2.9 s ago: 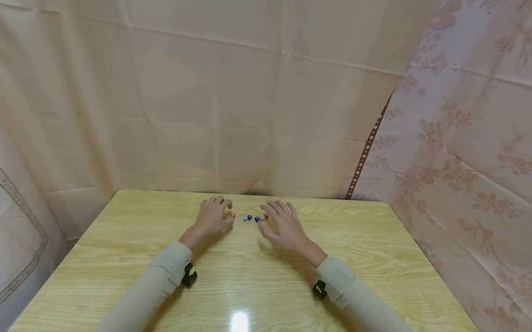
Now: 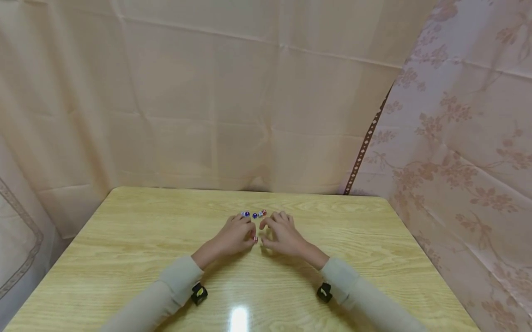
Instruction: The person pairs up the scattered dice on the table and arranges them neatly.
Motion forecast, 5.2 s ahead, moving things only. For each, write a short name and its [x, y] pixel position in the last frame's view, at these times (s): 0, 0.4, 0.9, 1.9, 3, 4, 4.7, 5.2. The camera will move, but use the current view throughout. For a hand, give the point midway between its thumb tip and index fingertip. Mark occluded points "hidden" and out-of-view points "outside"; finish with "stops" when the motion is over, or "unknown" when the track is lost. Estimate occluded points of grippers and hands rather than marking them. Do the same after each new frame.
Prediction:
left hand: [255, 240] [259, 239] [259, 239] [260, 239] [256, 216] [262, 210] stops

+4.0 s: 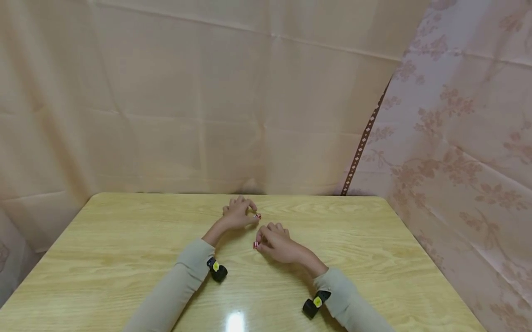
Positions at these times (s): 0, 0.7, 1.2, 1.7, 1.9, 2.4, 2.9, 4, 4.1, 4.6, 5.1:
red die: [258, 216] [258, 217] [258, 214] [255, 215] [250, 218] [245, 237] [247, 241] [250, 246] stops
left hand: [258, 215] [259, 218] [259, 217] [257, 216] [251, 220] [247, 238] [249, 243] [250, 248] stops

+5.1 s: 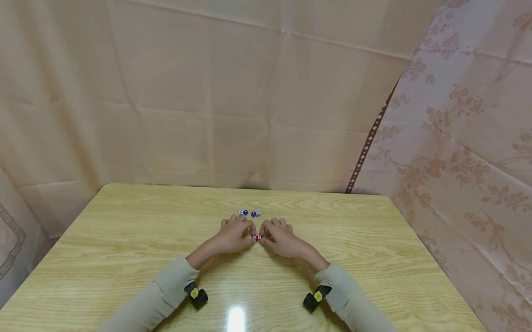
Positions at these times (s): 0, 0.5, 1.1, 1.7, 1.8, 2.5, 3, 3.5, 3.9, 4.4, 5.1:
white die with blue dots: [258, 213] [258, 213] [258, 213] [258, 213] [258, 213] [258, 213] [259, 213] [259, 213] [264, 214] [265, 225] [262, 241]
right hand: [261, 238] [261, 239] [264, 226] [263, 211] [262, 211] [260, 213] [260, 213] [261, 213] [265, 215] [266, 227] [264, 242]

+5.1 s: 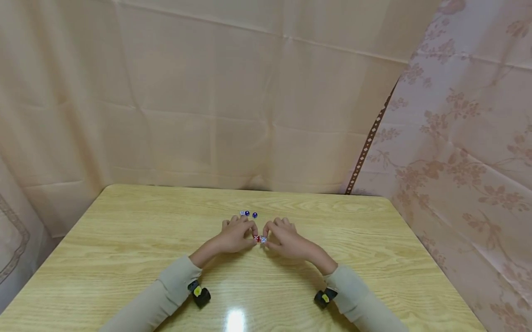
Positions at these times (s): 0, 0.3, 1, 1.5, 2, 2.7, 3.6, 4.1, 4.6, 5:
white die with blue dots: [242, 213] [242, 213] [242, 213] [242, 213] [242, 213] [242, 213] [242, 212] [242, 212] [245, 218] [254, 232]
left hand: [257, 240] [257, 240] [257, 240] [257, 240] [257, 238] [245, 213] [243, 214] [242, 215] [245, 220] [254, 234]

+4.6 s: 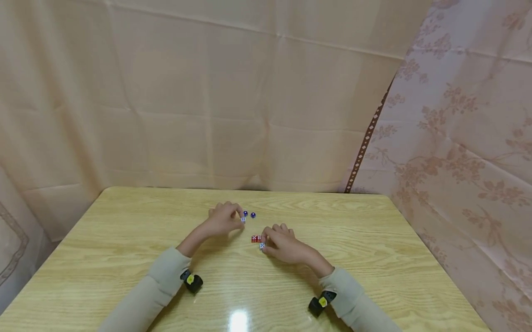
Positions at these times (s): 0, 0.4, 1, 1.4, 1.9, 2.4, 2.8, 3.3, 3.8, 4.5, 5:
white die with blue dots: [243, 219] [252, 234] [254, 243] stops
left hand: [243, 222] [253, 235] [255, 245] stops
right hand: [263, 247] [263, 247] [263, 247] [263, 247] [264, 247] [263, 247] [263, 247] [262, 248] [262, 248] [263, 228] [258, 212]

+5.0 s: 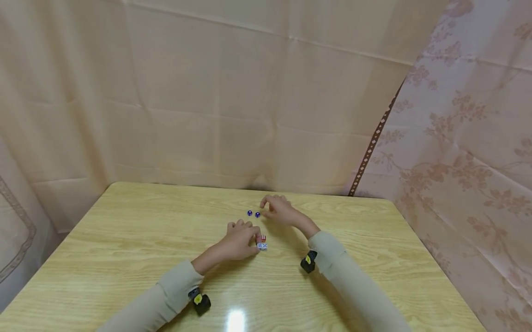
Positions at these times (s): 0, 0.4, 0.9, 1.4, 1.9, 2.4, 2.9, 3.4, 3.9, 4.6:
dark blue die: [258, 215] [258, 215] [258, 214] [264, 218] [267, 223] [266, 227] stops
right hand: [263, 211] [259, 214] [258, 215] [264, 220] [267, 224] stops

